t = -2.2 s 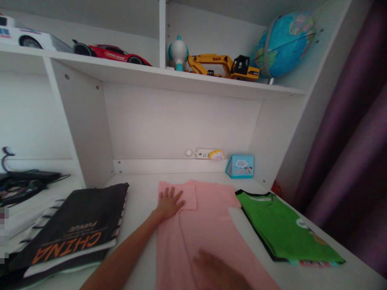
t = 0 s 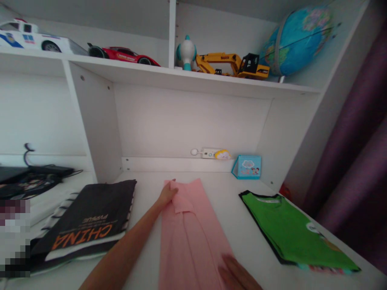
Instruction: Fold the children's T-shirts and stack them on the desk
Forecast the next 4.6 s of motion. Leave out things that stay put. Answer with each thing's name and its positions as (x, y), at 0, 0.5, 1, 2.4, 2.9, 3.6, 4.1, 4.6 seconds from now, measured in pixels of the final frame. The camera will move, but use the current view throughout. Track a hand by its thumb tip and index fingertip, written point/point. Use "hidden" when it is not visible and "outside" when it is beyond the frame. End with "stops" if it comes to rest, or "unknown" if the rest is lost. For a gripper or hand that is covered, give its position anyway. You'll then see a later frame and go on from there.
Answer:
pink REMON SODA CANDY T-shirt: (192, 238) (192, 233) (192, 227) (187, 240) (189, 239) (188, 234) (189, 226) hidden
left hand: (178, 188)/(176, 181) (175, 190)/(169, 180) (173, 191)/(176, 187) (193, 202)/(191, 191) (204, 198)/(200, 187) (179, 193)/(171, 183) (172, 288)/(183, 253) unknown

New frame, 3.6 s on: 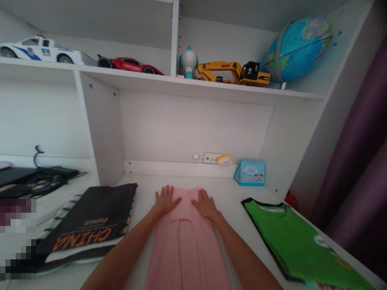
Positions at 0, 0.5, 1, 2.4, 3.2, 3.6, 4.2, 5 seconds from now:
pink REMON SODA CANDY T-shirt: (187, 240) (187, 231) hidden (187, 238) (200, 246) (184, 253) (182, 257) (192, 258)
left hand: (180, 197)/(172, 187) outside/(180, 260) unknown
right hand: (193, 198)/(199, 189) outside/(198, 266) unknown

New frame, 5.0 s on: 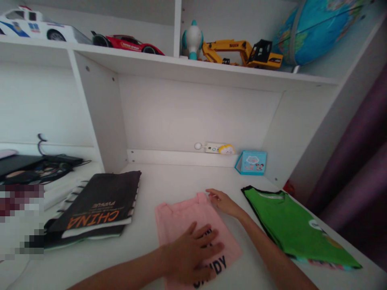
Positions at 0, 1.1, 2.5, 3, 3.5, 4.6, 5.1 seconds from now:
pink REMON SODA CANDY T-shirt: (195, 238) (195, 243) (305, 222) (305, 226) (299, 224) stops
black CHINA T-shirt: (102, 204) (102, 204) (102, 204) (102, 204) (110, 203) (125, 227) (175, 249)
left hand: (214, 281)/(226, 249) (160, 237)/(162, 226) (280, 228)/(271, 206) (286, 238)/(262, 205) (125, 181)/(125, 181) (156, 287)/outside (147, 270)/(144, 279)
right hand: (212, 198)/(208, 196) (221, 228)/(219, 226) (321, 218)/(320, 212) (273, 210)/(270, 199) (249, 200)/(247, 195) (162, 252)/(146, 245) unknown

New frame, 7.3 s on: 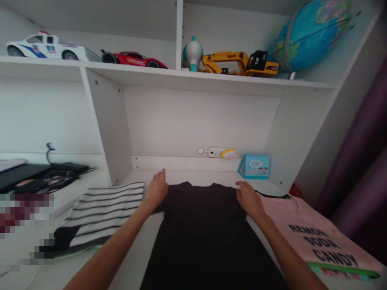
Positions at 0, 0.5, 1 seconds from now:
black CHINA T-shirt: (206, 238) (199, 224) (199, 224)
left hand: (165, 185)/(164, 173) (187, 194)/(181, 183) (187, 191)/(179, 180)
right hand: (240, 190)/(238, 184) (210, 194)/(214, 186) (201, 207)/(204, 192)

